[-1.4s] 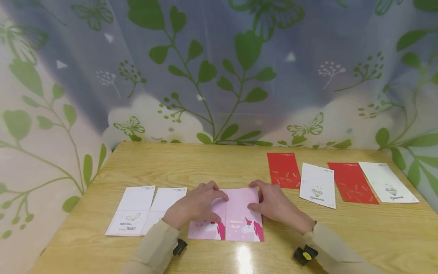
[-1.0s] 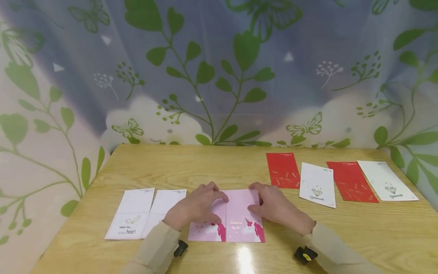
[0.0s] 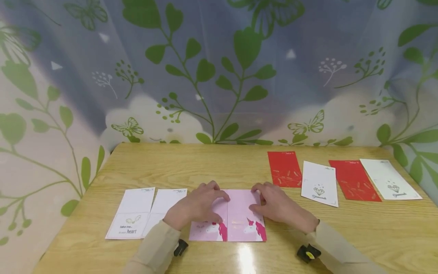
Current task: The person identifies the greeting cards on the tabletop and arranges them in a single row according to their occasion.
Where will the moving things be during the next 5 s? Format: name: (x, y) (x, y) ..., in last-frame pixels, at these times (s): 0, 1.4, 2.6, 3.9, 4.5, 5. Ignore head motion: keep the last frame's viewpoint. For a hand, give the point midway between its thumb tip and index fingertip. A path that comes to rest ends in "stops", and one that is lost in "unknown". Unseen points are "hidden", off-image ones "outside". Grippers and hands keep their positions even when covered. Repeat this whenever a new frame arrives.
red card with gold pattern: (285, 169) (285, 169) (281, 170) (293, 184) (292, 208) (293, 215)
white card with diamond drawing: (320, 183) (320, 183) (312, 171) (314, 168) stops
left hand: (226, 208) (245, 183) (265, 163) (278, 164) (276, 186) (276, 193)
right hand: (250, 197) (275, 185) (302, 187) (296, 163) (292, 185) (298, 192)

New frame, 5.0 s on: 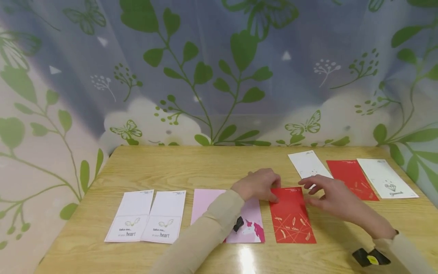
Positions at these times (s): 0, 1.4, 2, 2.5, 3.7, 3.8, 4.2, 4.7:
red card with gold pattern: (352, 179) (352, 179) (352, 179) (352, 179) (346, 191) (347, 193) (350, 200) (348, 206)
left hand: (275, 193) (274, 194) (299, 178) (288, 173) (322, 172) (323, 173) (328, 173) (321, 178)
right hand: (296, 192) (298, 206) (333, 178) (342, 171) (339, 182) (339, 183) (346, 180) (342, 182)

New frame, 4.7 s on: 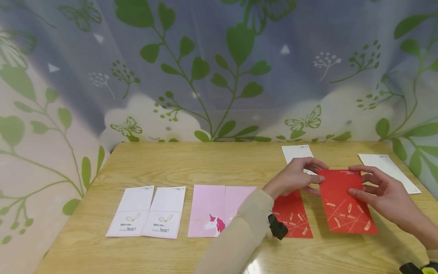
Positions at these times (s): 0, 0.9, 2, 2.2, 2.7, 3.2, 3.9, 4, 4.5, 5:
red card with gold pattern: (346, 201) (328, 211) stops
white card with diamond drawing: (298, 154) (298, 154) (298, 154) (298, 154) (298, 154) (298, 154) (298, 154) (298, 154) (302, 163) (297, 163)
left hand: (321, 174) (294, 192) (294, 202) (294, 202) (294, 201) (294, 201) (294, 201) (294, 197) (288, 164) (282, 168)
right hand: (342, 178) (323, 188) (317, 192) (317, 192) (317, 195) (316, 195) (317, 189) (317, 185) (313, 165) (298, 159)

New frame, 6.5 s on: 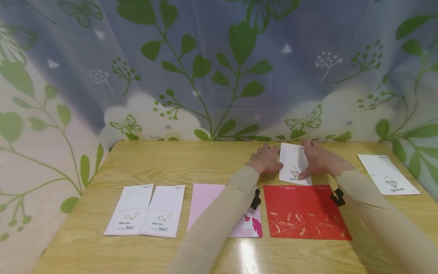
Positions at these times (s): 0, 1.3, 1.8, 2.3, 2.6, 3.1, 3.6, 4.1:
white card with diamond drawing: (295, 164) (304, 155) (318, 157) (341, 166) (356, 178) (371, 200) (373, 208) hidden
left hand: (278, 155) (287, 144) (298, 145) (315, 149) (326, 161) (340, 178) (340, 186) unknown
right hand: (296, 159) (309, 143) (326, 141) (348, 149) (360, 160) (368, 177) (369, 186) unknown

